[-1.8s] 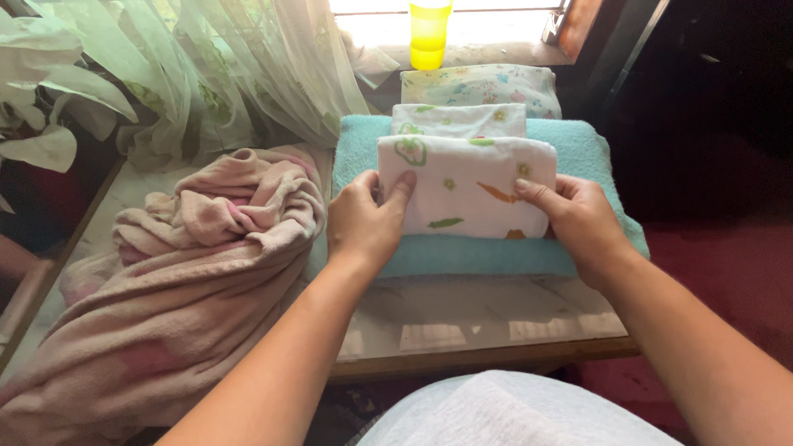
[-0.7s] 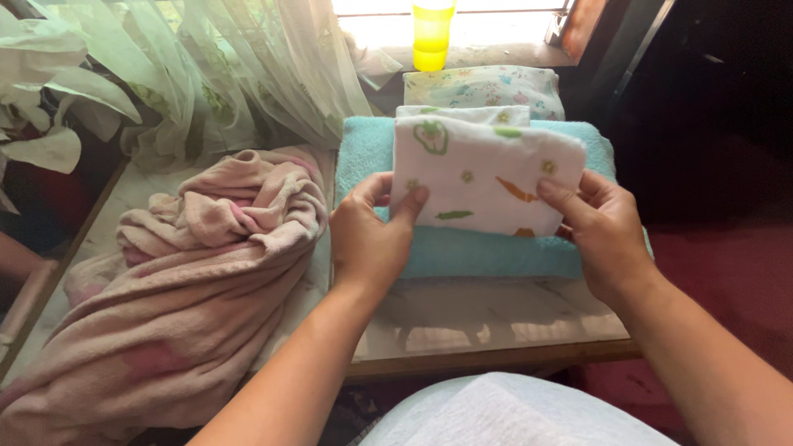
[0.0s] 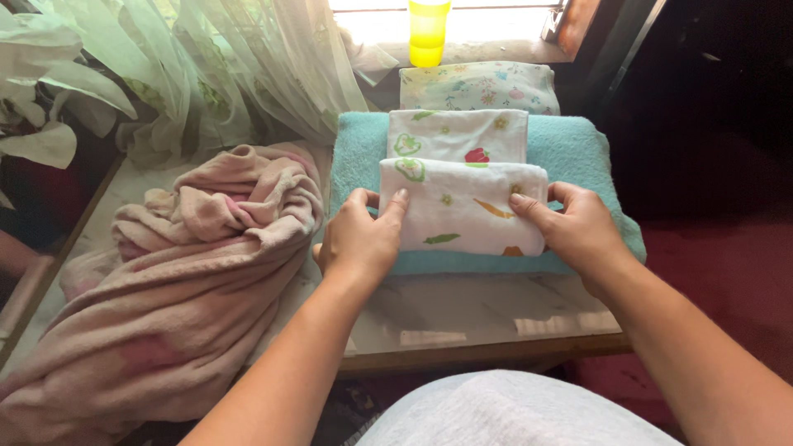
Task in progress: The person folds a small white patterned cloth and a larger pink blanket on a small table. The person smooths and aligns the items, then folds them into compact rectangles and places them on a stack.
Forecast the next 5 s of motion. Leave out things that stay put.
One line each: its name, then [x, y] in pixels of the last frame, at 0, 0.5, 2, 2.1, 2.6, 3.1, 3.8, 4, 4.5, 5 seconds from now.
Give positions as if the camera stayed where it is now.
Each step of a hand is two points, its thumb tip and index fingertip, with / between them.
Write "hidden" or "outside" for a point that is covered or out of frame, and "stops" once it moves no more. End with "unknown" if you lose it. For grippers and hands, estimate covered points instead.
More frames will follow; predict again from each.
small white fruit-patterned cloth: [462, 188] [463, 182] [445, 163] [442, 165] [450, 172] [446, 187] [444, 165] [442, 171] [450, 148] [455, 181]
left hand: [404, 194]/[379, 204] [427, 195]/[385, 189] [397, 184]/[375, 143] [398, 191]/[364, 146] [401, 171]/[395, 170] [401, 217]/[363, 187] [394, 225]/[410, 171] [380, 215]/[398, 178] [405, 196]/[391, 155] [404, 240]/[402, 216]
right hand: [514, 200]/[519, 207] [516, 189]/[526, 187] [490, 187]/[490, 152] [479, 198]/[485, 161] [503, 167]/[498, 154] [494, 211]/[502, 198] [503, 229]/[481, 191] [497, 236]/[474, 191] [499, 163]/[495, 142] [528, 215]/[521, 200]

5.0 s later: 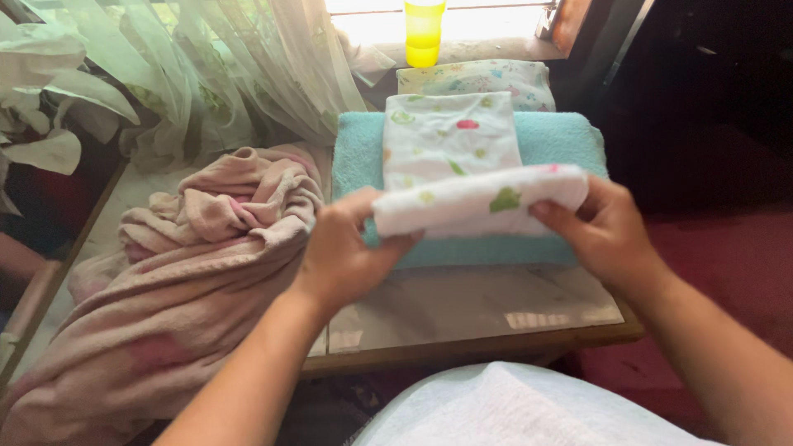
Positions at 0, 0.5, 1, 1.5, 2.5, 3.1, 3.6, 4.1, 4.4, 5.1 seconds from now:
small white fruit-patterned cloth: [465, 176] [465, 177] [461, 175] [465, 171] [459, 174] [468, 157] [490, 139] [483, 192] [481, 197] [464, 180]
left hand: [415, 234]/[412, 211] [423, 189]/[408, 198] [419, 187]/[383, 168] [464, 211]/[456, 167] [425, 252]/[452, 170] [443, 210]/[442, 157] [426, 157]/[410, 131] [434, 231]/[416, 181] [427, 221]/[416, 195] [432, 161]/[412, 124]
right hand: [537, 209]/[530, 194] [517, 185]/[516, 195] [507, 187]/[530, 189] [512, 182]/[543, 143] [490, 256]/[487, 179] [519, 191]/[503, 158] [553, 138]/[542, 133] [530, 211]/[531, 194] [540, 192]/[529, 186] [500, 140]/[516, 162]

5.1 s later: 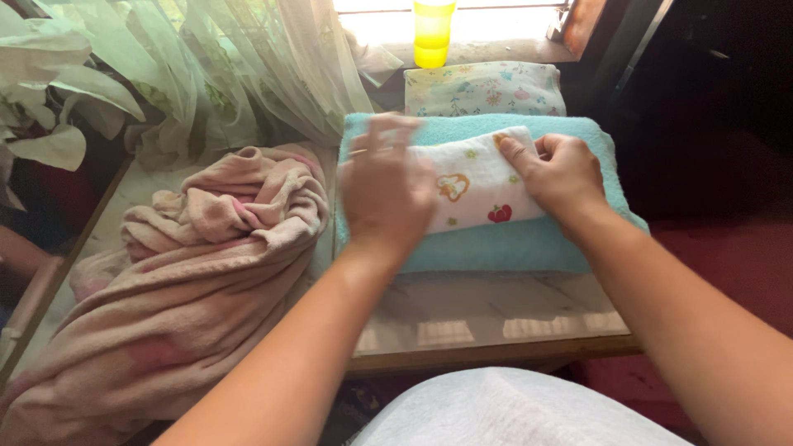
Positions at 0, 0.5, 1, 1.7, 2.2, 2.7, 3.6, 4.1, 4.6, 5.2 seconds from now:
small white fruit-patterned cloth: [465, 183] [454, 181] [472, 182] [468, 194] [480, 107] [486, 63] [471, 76] [465, 77] [475, 75] [475, 75]
left hand: [432, 164]/[412, 126] [449, 181]/[442, 138] [392, 155]/[374, 131] [416, 193]/[397, 205] [426, 91]/[417, 109] [437, 52]/[431, 58] [464, 64]/[443, 48] [458, 72]/[436, 56] [450, 140]/[431, 114] [451, 146]/[433, 119]
right hand: [502, 143]/[518, 165] [448, 172]/[459, 138] [525, 141]/[528, 108] [520, 176]/[523, 190] [547, 98]/[527, 105] [532, 64]/[532, 54] [483, 73]/[483, 53] [475, 73]/[475, 54] [462, 141]/[468, 105] [461, 147]/[465, 120]

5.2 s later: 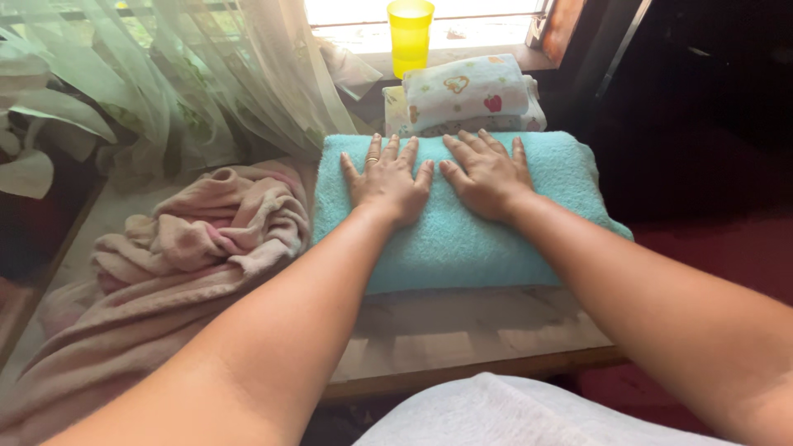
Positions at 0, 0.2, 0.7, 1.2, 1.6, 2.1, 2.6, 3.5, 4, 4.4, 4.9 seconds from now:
pink flowered blanket: [167, 285] [167, 285] [167, 285] [157, 302] [189, 296] [192, 302] [130, 200] [164, 310] [141, 314] [170, 293] [143, 265]
left hand: [430, 164]/[412, 135] [412, 164]/[388, 129] [377, 174]/[356, 145] [210, 302]/[177, 262] [215, 365]/[210, 311] [171, 350]/[120, 336] outside [23, 343]/[33, 309] [164, 373]/[123, 353] outside outside
right hand: [441, 165]/[446, 134] [465, 156]/[477, 126] [469, 167]/[483, 142] [389, 115]/[400, 93] [183, 226]/[175, 165] [151, 249]/[166, 222] [99, 39]/[141, 56] [171, 251]/[160, 216] [198, 262]/[153, 246] [177, 209]/[172, 182] [180, 177]/[198, 164]

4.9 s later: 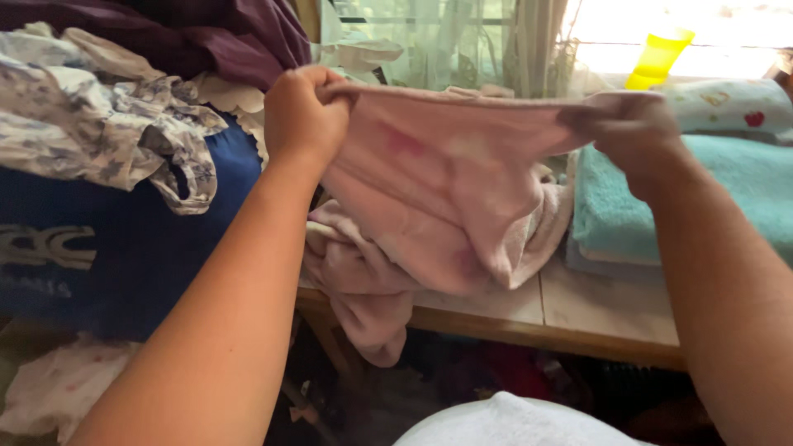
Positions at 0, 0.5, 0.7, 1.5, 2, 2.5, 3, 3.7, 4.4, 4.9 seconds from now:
pink flowered blanket: [434, 198] [448, 239] [453, 239] [466, 232] [462, 215] [462, 222] [470, 222] [464, 220] [479, 210] [484, 225]
left hand: [352, 88]/[344, 89] [475, 148]/[484, 157] [471, 166]/[468, 161] [462, 150]/[454, 149] [406, 134]/[398, 134] [426, 178]/[417, 168] [444, 135]/[441, 126] [371, 160]/[363, 148] [412, 203]/[403, 199] [470, 123]/[451, 127]
right hand: [571, 115]/[570, 112] [480, 135]/[463, 151] [483, 177]/[477, 170] [473, 157]/[478, 156] [536, 113]/[536, 103] [493, 140]/[496, 129] [508, 151]/[490, 105] [539, 138]/[545, 113] [574, 95]/[568, 83] [457, 172]/[453, 106]

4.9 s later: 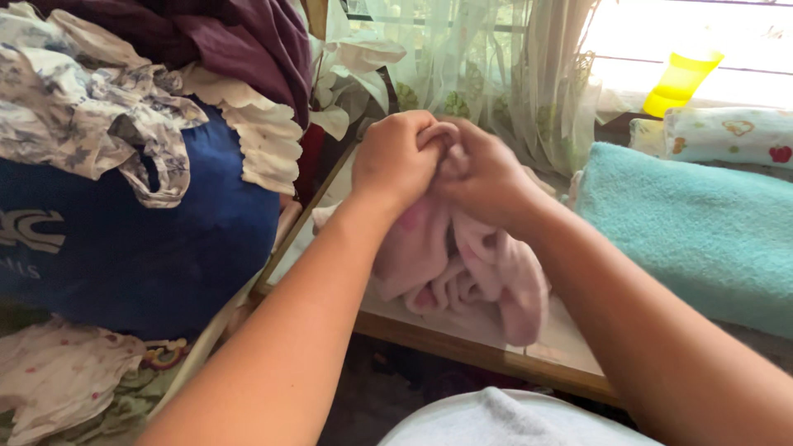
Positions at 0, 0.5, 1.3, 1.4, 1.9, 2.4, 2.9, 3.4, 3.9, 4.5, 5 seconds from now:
pink flowered blanket: [456, 242] [464, 202] [455, 240] [451, 237] [447, 154] [419, 217] [463, 211] [445, 163] [439, 192] [439, 233] [433, 220]
left hand: [454, 136]/[436, 137] [345, 125]/[345, 124] [403, 163]/[391, 140] [394, 173]/[376, 160] [415, 128]/[407, 133] [423, 215]/[413, 204] [431, 240]/[408, 212] [380, 46]/[362, 51] [379, 68]/[355, 91] [398, 119]/[381, 132] [353, 104]/[369, 113]
right hand: [434, 185]/[437, 116] [550, 104]/[558, 97] [460, 260]/[483, 229] [466, 260]/[495, 224] [480, 123]/[476, 109] [524, 204]/[543, 171] [692, 81]/[700, 85] [657, 111]/[667, 110] [671, 95]/[669, 98] [587, 150]/[589, 149] [555, 186]/[557, 181]

